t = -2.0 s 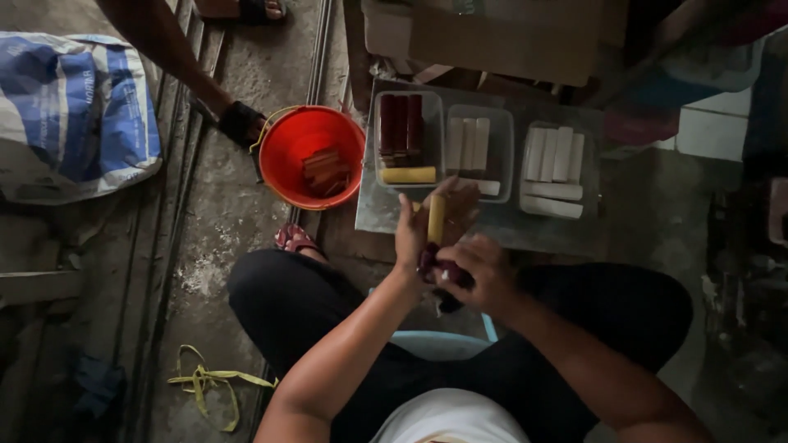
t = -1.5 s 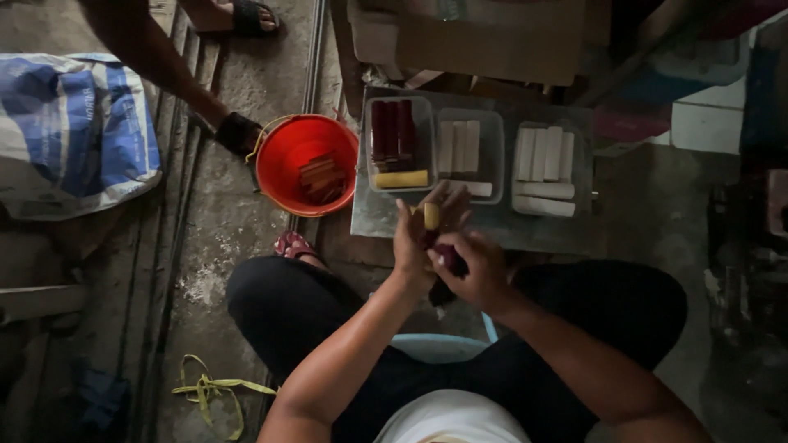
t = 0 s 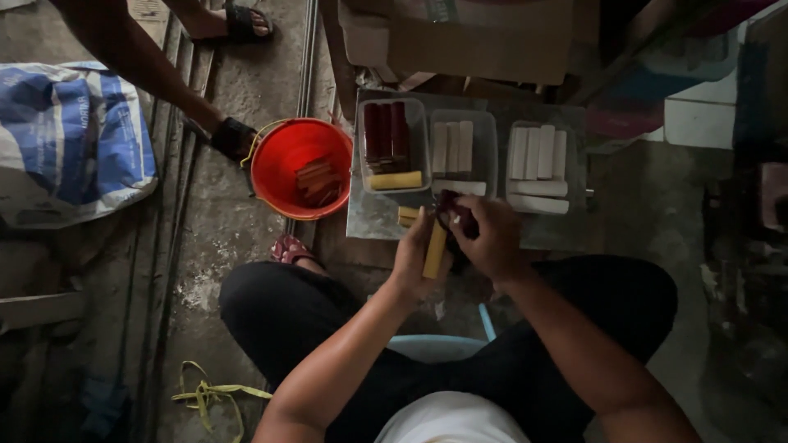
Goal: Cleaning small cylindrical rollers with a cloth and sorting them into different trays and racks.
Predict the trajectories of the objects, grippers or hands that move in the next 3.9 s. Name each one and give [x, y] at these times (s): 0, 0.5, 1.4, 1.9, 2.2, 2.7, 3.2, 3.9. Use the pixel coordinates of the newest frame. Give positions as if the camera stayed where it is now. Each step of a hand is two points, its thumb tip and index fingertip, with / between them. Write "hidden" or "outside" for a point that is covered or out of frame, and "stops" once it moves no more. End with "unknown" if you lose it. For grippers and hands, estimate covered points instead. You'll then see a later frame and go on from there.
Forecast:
yellow roller: [435, 250] [420, 214] [418, 229] [421, 222] [433, 254] [428, 240] [425, 235] [422, 227]
dark maroon cloth: [456, 221] [432, 258] [463, 251] [438, 267] [450, 228] [455, 238] [435, 246] [456, 264]
left hand: [420, 199]/[448, 211] [382, 196]/[433, 191] [400, 194]/[440, 173] [413, 198]/[437, 178] [434, 212]/[443, 231] [428, 202]/[439, 194] [402, 202]/[428, 196] [388, 197]/[399, 199]
right hand: [449, 217]/[455, 205] [423, 264]/[424, 245] [451, 242]/[449, 227] [425, 262]/[417, 246] [444, 226]/[440, 208] [452, 228]/[461, 207] [431, 249]/[429, 236] [437, 242]/[443, 234]

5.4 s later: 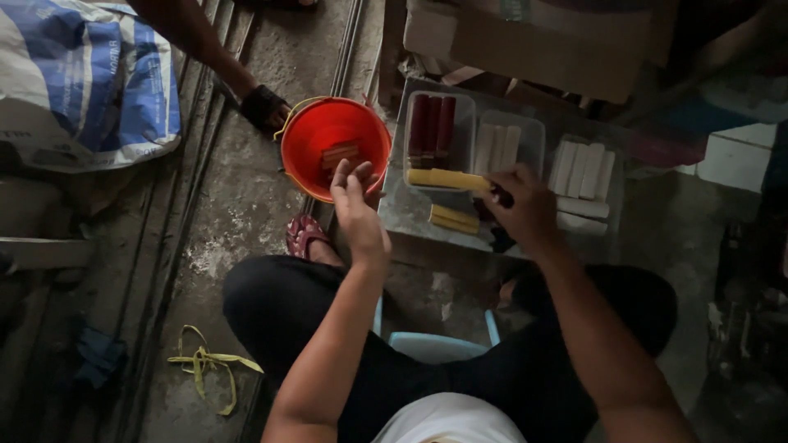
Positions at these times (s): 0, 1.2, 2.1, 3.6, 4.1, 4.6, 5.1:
yellow roller: [464, 181] [435, 178] [443, 180] [429, 176] [428, 175] [428, 171] [430, 167]
dark maroon cloth: [495, 217] [479, 222] [473, 219] [453, 238] stops
left hand: [350, 179]/[344, 162] [374, 175]/[365, 155] [430, 200]/[432, 156] [435, 246]/[443, 218] [427, 241]/[441, 210] stops
right hand: [480, 192]/[488, 176] [461, 191]/[461, 170] [463, 184]/[464, 167] [452, 186]/[448, 172] [455, 181]/[440, 164] [451, 183]/[444, 164] [450, 175]/[447, 166]

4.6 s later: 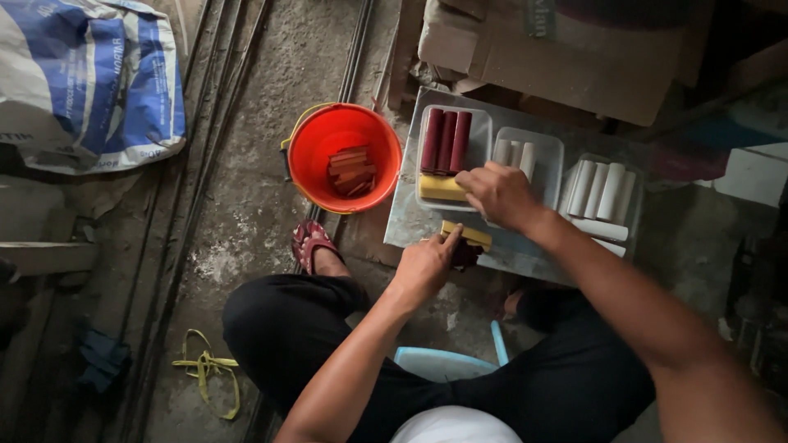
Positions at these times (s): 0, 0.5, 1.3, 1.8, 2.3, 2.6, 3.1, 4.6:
dark maroon cloth: [465, 253] [466, 253] [465, 254] [465, 254] [467, 255] [473, 263] [515, 292] [514, 280]
yellow roller: [464, 240] [464, 240] [464, 240] [464, 240] [464, 240] [464, 240] [486, 260] [480, 246]
left hand: [444, 256]/[459, 229] [443, 255]/[458, 229] [443, 254]/[459, 229] [444, 253]/[458, 230] [446, 256]/[464, 231] [467, 269]/[465, 249] [477, 257]/[474, 250] [466, 248]/[466, 246]
right hand: [467, 199]/[460, 180] [467, 192]/[464, 182] [462, 198]/[467, 176] [462, 194]/[470, 178] [469, 197]/[475, 174] [496, 234]/[501, 217] [518, 311]/[510, 266] [510, 294]/[515, 246]

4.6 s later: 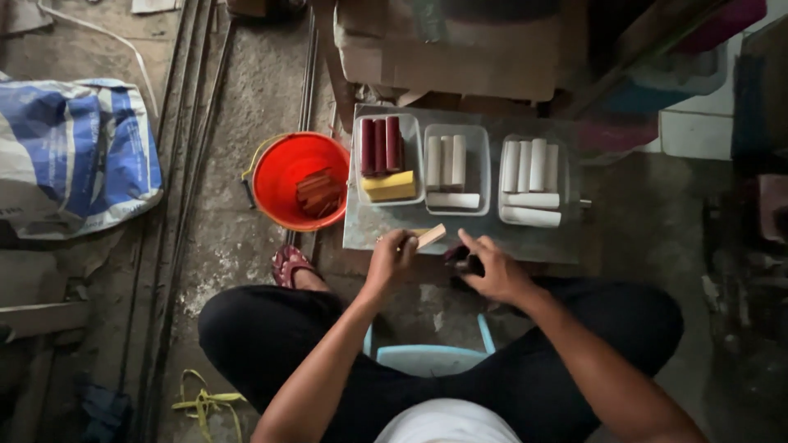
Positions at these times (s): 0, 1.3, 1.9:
dark maroon cloth: [463, 263] [412, 313] [448, 273]
yellow roller: [427, 237] [430, 284] [427, 296]
left hand: [414, 241]/[416, 240] [392, 269]/[444, 264] [388, 271]/[442, 265]
right hand: [462, 277]/[458, 232] [415, 315]/[420, 301] [440, 282]/[447, 273]

